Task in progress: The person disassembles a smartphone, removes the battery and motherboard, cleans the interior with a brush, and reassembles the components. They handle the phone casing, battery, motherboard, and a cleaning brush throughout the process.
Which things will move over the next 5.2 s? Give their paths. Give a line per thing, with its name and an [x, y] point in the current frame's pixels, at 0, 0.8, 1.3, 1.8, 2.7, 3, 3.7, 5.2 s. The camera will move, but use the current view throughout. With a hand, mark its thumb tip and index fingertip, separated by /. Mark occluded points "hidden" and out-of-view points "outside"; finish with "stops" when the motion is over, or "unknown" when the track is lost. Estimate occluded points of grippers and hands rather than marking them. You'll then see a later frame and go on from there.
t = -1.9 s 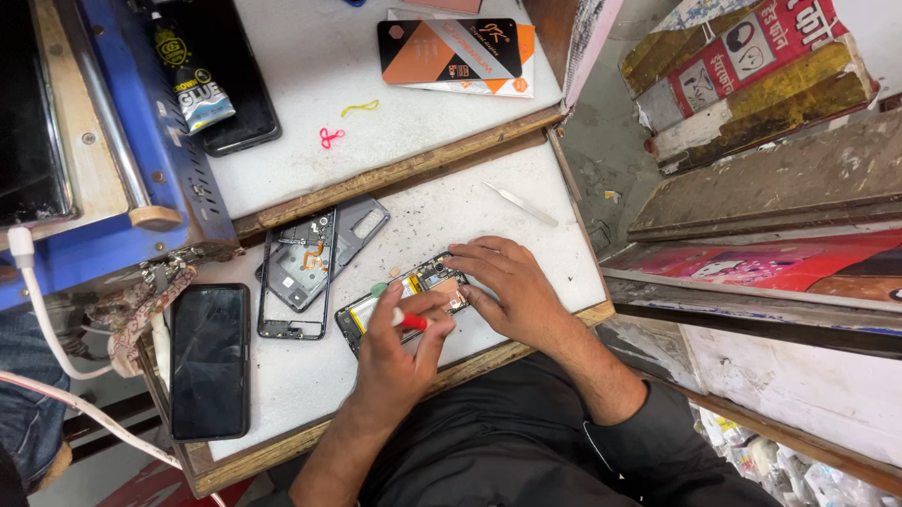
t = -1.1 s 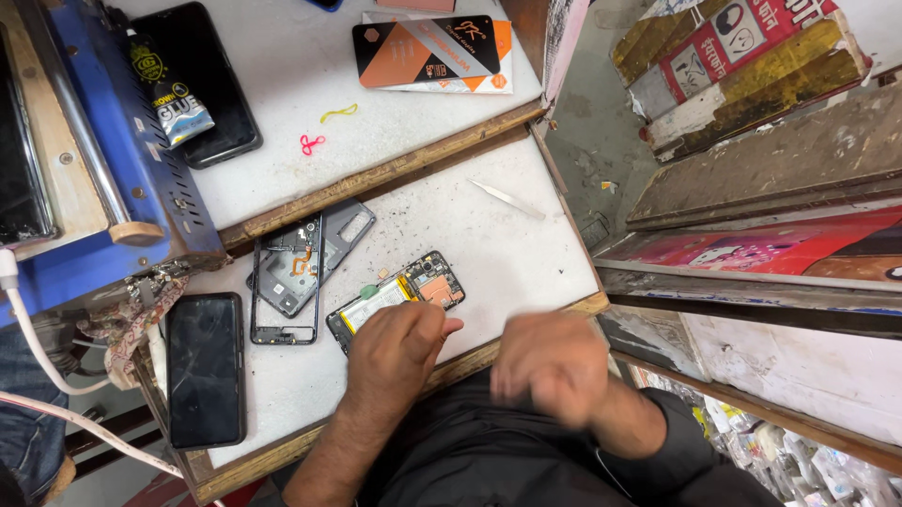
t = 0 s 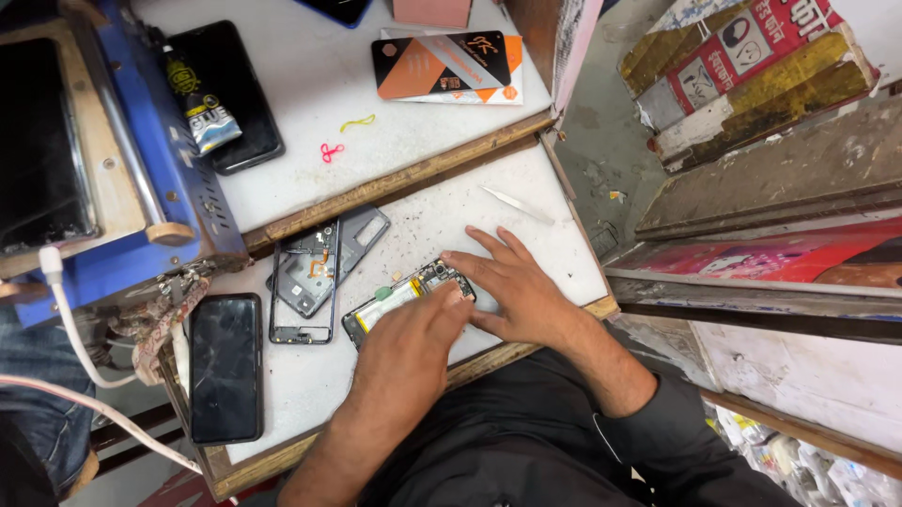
opened smartphone chassis with battery: [406, 300] [408, 300] [407, 303] [413, 303] [409, 311] [409, 311] [408, 312] [411, 275]
motherboard with copper shield: [445, 280] [445, 280] [445, 280] [445, 280] [445, 280] [445, 280] [436, 295] [398, 247]
red and white screwdriver: hidden hidden hidden [408, 321] [350, 292] [356, 310] [378, 302] hidden
left hand: [447, 331]/[461, 303] [450, 334]/[471, 310] [451, 326]/[458, 315] [432, 316]/[408, 296] [355, 299]/[343, 295] [359, 317]/[347, 319] [422, 346]/[394, 298] [407, 298]/[385, 267]
right hand: [472, 318]/[445, 258] [476, 322]/[455, 301] [472, 327]/[455, 307] [467, 327]/[455, 309] [488, 261]/[480, 240] [474, 295]/[467, 277] [470, 316]/[477, 279] [439, 249]/[431, 231]

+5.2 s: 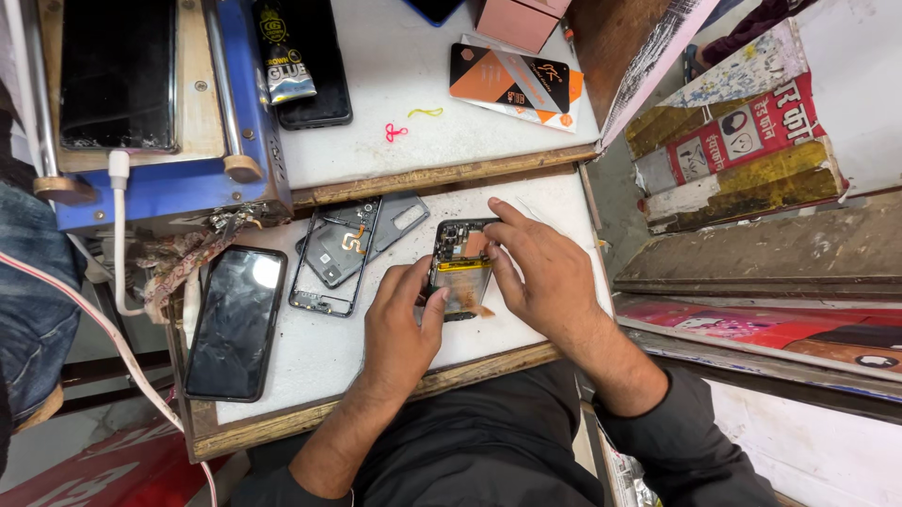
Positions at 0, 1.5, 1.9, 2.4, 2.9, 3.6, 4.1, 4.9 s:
opened smartphone chassis with battery: [461, 270] [462, 262] [463, 261] [463, 264] [462, 264] [472, 305] stops
motherboard with copper shield: [464, 241] [463, 227] [469, 226] [468, 231] [469, 239] [493, 268] [480, 280] [454, 276]
left hand: [444, 294]/[429, 259] [447, 285]/[431, 251] [446, 284]/[431, 251] [448, 285]/[433, 251] [446, 283]/[430, 247] [467, 299]/[454, 244] [468, 288]/[463, 274] [442, 285]/[445, 276]
right hand: [494, 251]/[494, 232] [482, 240]/[488, 215] [488, 241]/[493, 202] [481, 241]/[489, 215] [486, 246]/[485, 215] [507, 282]/[504, 272] [490, 303]/[490, 268] [504, 288]/[497, 260]

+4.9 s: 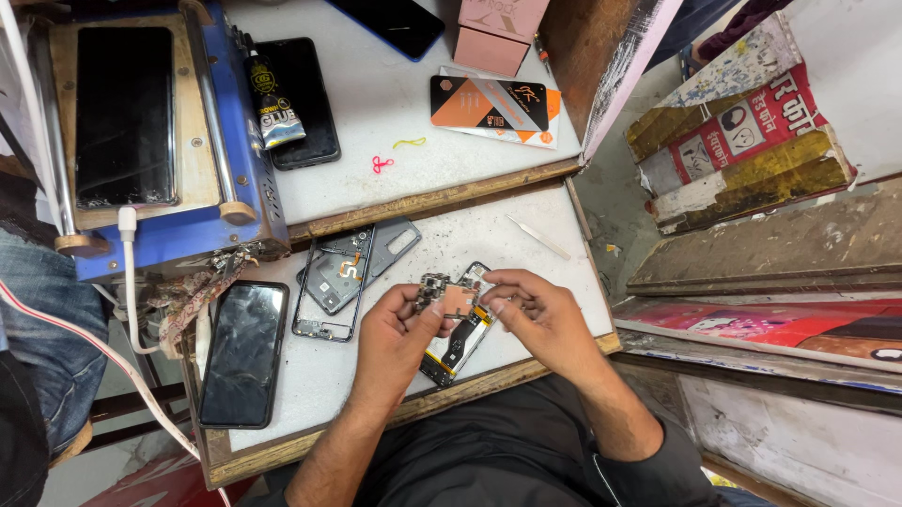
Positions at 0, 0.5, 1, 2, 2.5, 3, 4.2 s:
opened smartphone chassis with battery: [461, 327] [470, 318] [451, 313] [442, 303] [442, 303] [442, 303] [466, 364]
motherboard with copper shield: [447, 297] [509, 266] [513, 268] [505, 302] [511, 302] [522, 282] [523, 270]
left hand: [436, 308]/[439, 298] [474, 375]/[461, 313] [451, 362]/[434, 306] [489, 350]/[475, 328] [465, 344]/[458, 331] [440, 344]/[431, 323] [433, 436]/[398, 417]
right hand: [495, 306]/[487, 279] [534, 275]/[533, 266] [534, 279]/[531, 269] [552, 303]/[500, 239] [559, 297]/[499, 234] [511, 299]/[534, 239] [483, 413]/[463, 359]

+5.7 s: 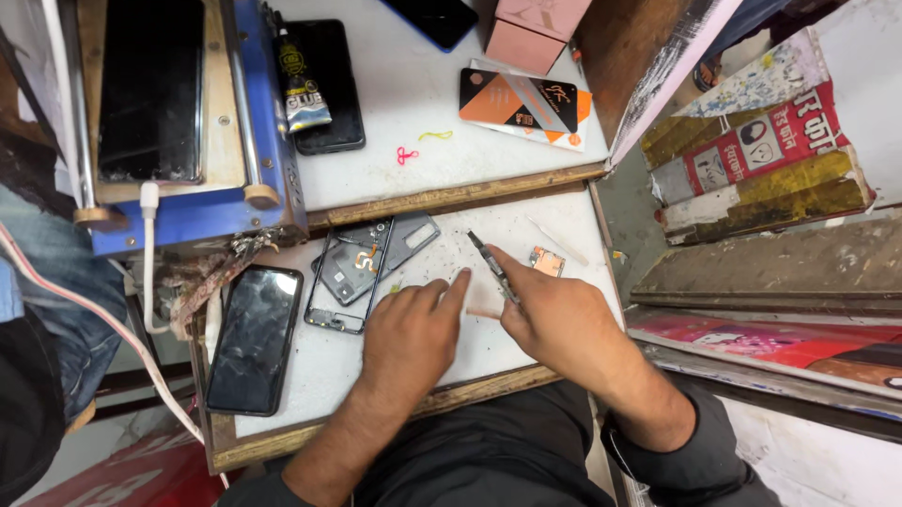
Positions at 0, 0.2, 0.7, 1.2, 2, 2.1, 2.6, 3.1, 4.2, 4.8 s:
opened smartphone chassis with battery: [496, 273] [501, 294] [507, 306] [500, 318] [482, 332] [479, 334] [499, 327] [506, 323] [509, 328] [503, 331]
white toothbrush: [213, 324] [213, 324] [213, 324] [213, 324] [213, 324] [213, 324] [216, 320] [212, 456] [231, 326] [436, 321]
dirty patterned rag: [209, 277] [209, 277] [209, 277] [209, 277] [209, 277] [209, 277] [209, 277] [260, 358] [242, 274] [242, 274]
left hand: [449, 312]/[465, 274] [396, 318]/[391, 294] [312, 317]/[300, 307] [442, 262]/[422, 268] [188, 339]/[186, 322] [187, 356]/[180, 340] [221, 333]/[196, 337] [211, 476]/[187, 475] [233, 343]/[203, 295] [412, 322]/[408, 308]
right hand: [512, 311]/[500, 249] [509, 305]/[500, 266] [542, 297]/[497, 278] [491, 315]/[464, 284] [490, 324]/[465, 296] [491, 326]/[467, 296] [498, 330]/[473, 295] [496, 337]/[472, 293] [496, 338]/[471, 295] [495, 343]/[469, 301]

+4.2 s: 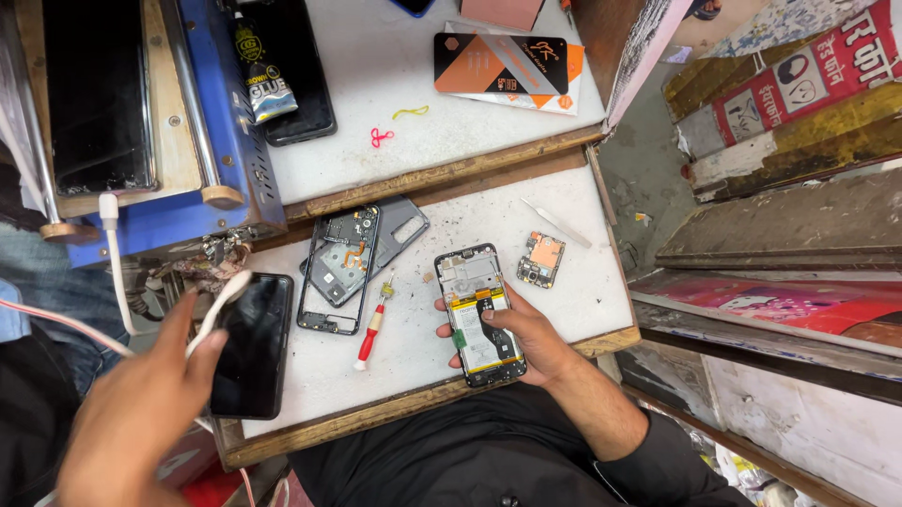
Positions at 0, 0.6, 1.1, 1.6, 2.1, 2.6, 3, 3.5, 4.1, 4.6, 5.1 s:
opened smartphone chassis with battery: [481, 315] [474, 319] [476, 319] [478, 323] [474, 321] [479, 320] [478, 322] [477, 321] [463, 322] [407, 334] [440, 337]
white toothbrush: [209, 324] [416, 305] [430, 297] [418, 266] [381, 281] [391, 291] [374, 265] [365, 101] stops
left hand: [218, 338]/[185, 291] [397, 306]/[391, 291] [421, 304]/[415, 294] [409, 290]/[414, 285] [384, 302]/[374, 307] [388, 305]/[376, 304] [365, 288]/[358, 288] [393, 218]/[373, 191] [472, 380]/[422, 314] [430, 372]/[355, 302] [423, 372]/[448, 299]
right hand: [484, 317]/[460, 271] [484, 322]/[458, 278] [482, 325]/[454, 285] [482, 327]/[451, 287] [483, 325]/[454, 280] [483, 323]/[454, 278] [483, 325]/[452, 275] [487, 311]/[459, 275] [502, 290]/[452, 275] [472, 306]/[415, 288] [530, 216]/[504, 204]

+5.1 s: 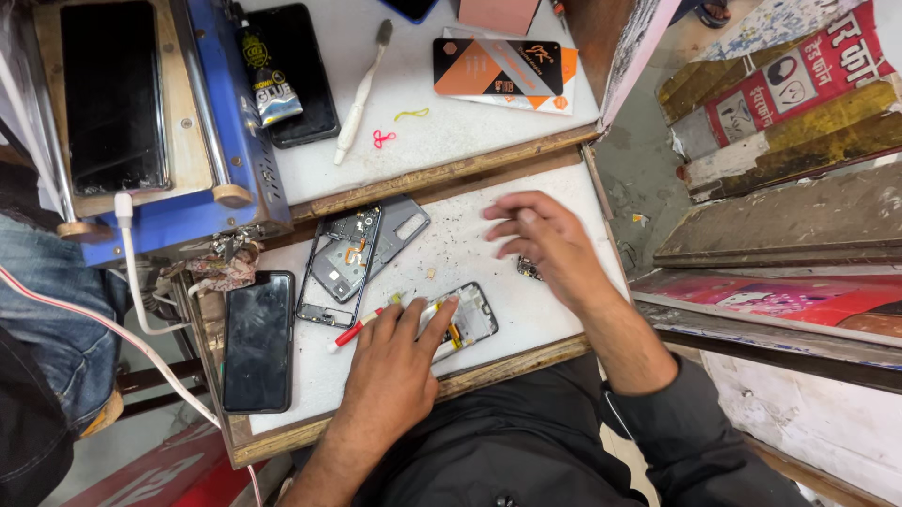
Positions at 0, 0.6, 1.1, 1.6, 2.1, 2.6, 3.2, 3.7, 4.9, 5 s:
opened smartphone chassis with battery: [440, 327] [455, 311] stops
left hand: [423, 370]/[447, 297] [467, 270]/[470, 266] [462, 291]/[465, 279] [465, 321]/[472, 303] [444, 317]/[445, 299] [442, 312]/[446, 303] [489, 300]/[489, 294] [464, 294]/[468, 281] [489, 310]/[481, 301] [490, 310]/[481, 301]
right hand: [525, 214]/[499, 204] [659, 284]/[665, 272] [636, 289]/[628, 286] [532, 335]/[525, 318] [490, 327]/[489, 315] [505, 326]/[500, 308] [529, 308]/[523, 299] [511, 321]/[501, 305] [514, 329]/[503, 315] [513, 327]/[503, 314]

